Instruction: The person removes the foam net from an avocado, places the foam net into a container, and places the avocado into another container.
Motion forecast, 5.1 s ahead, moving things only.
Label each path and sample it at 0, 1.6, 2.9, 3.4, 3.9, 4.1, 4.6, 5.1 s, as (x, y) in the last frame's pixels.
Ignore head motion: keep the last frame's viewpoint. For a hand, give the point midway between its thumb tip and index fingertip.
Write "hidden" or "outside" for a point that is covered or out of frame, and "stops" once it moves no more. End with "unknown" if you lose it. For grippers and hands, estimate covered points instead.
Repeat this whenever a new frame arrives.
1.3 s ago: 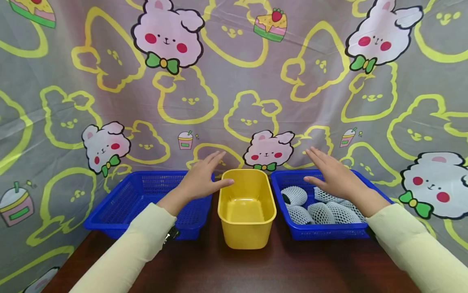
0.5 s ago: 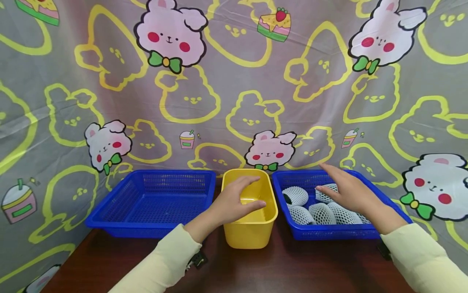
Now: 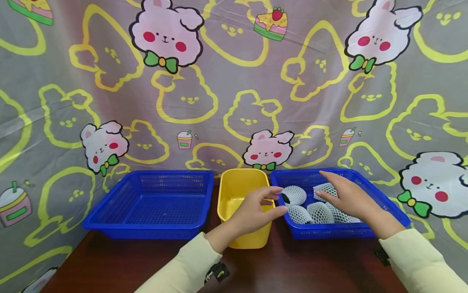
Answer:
dark green avocado: (321, 214) (321, 214) hidden hidden (315, 211) (318, 207) (320, 197) (322, 195)
white foam net: (320, 213) (320, 213) (320, 213) (316, 211) (313, 209) (316, 206) (319, 196) (320, 195)
left hand: (285, 200) (295, 228) (294, 223) (294, 223) (294, 223) (295, 223) (295, 224) (295, 233)
right hand: (319, 183) (320, 203) unknown

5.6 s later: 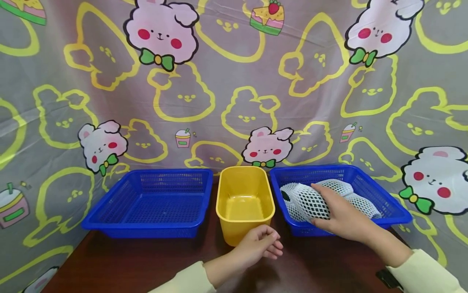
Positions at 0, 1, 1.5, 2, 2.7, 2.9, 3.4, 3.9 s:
dark green avocado: (310, 204) (278, 249) (259, 266) (254, 274) stops
white foam net: (309, 203) (278, 249) (258, 265) (253, 273) (254, 274) (254, 275) (257, 274) (259, 274)
left hand: (279, 237) (242, 251) (234, 260) (232, 270) (237, 270) (238, 272) stops
right hand: (310, 202) (276, 251) (259, 267) (251, 276) (251, 278) (251, 278) (259, 271) (262, 275)

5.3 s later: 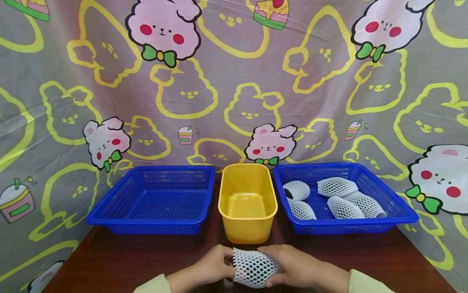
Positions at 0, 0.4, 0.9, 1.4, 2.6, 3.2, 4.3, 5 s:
dark green avocado: (254, 268) (254, 267) (253, 267) (250, 266) (245, 264) (226, 256) (209, 248) (208, 249)
white foam net: (256, 268) (257, 267) (257, 267) (255, 267) (256, 266) (265, 257) (257, 207) (245, 186)
left hand: (238, 274) (238, 268) (237, 269) (237, 270) (243, 268) (227, 256) (209, 248) (207, 249)
right hand: (260, 268) (262, 267) (261, 263) (257, 269) (261, 271) (272, 260) (260, 212) (249, 191)

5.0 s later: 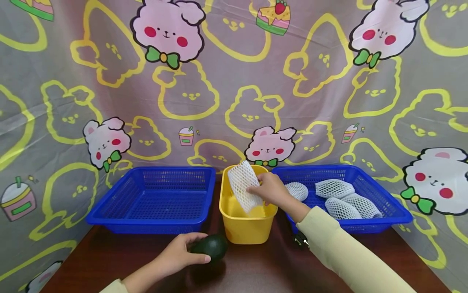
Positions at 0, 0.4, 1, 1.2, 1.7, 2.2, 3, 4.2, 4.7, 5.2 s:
dark green avocado: (209, 248) (209, 248) (206, 247) (205, 247) (204, 247) (204, 248) (201, 244) (173, 208) (164, 199) (156, 196)
white foam net: (246, 186) (243, 185) (239, 190) (237, 193) (236, 195) (236, 198) (249, 203) stops
right hand: (250, 191) (247, 189) (242, 196) (240, 198) (238, 200) (238, 202) (240, 198) (212, 195) (197, 223) (195, 229)

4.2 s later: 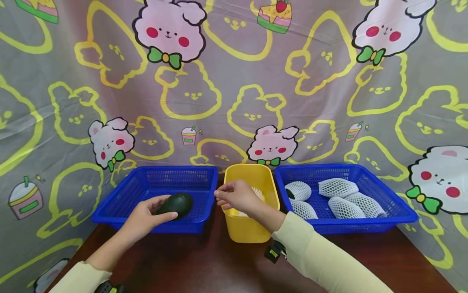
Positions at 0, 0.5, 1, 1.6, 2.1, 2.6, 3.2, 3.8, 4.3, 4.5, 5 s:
dark green avocado: (175, 207) (167, 198) (160, 196) (151, 197) (136, 200) (137, 204) (138, 205) (138, 206) (138, 206) (138, 206) (133, 210)
left hand: (173, 204) (164, 197) (159, 196) (151, 198) (135, 203) (136, 206) (137, 208) (136, 208) (136, 208) (136, 207) (138, 204)
right hand: (214, 194) (199, 222) (197, 228) (202, 218) (202, 217) (202, 218) (203, 217) (203, 216) (203, 217) (203, 220) (204, 230)

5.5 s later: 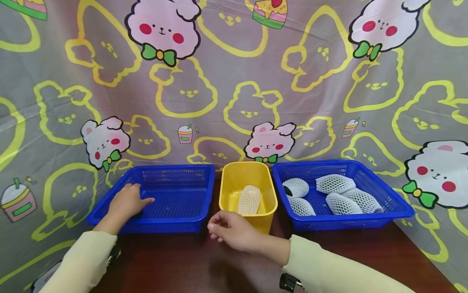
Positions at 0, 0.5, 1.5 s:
left hand: (144, 195) (171, 192) (256, 208)
right hand: (208, 227) (229, 209) (291, 183)

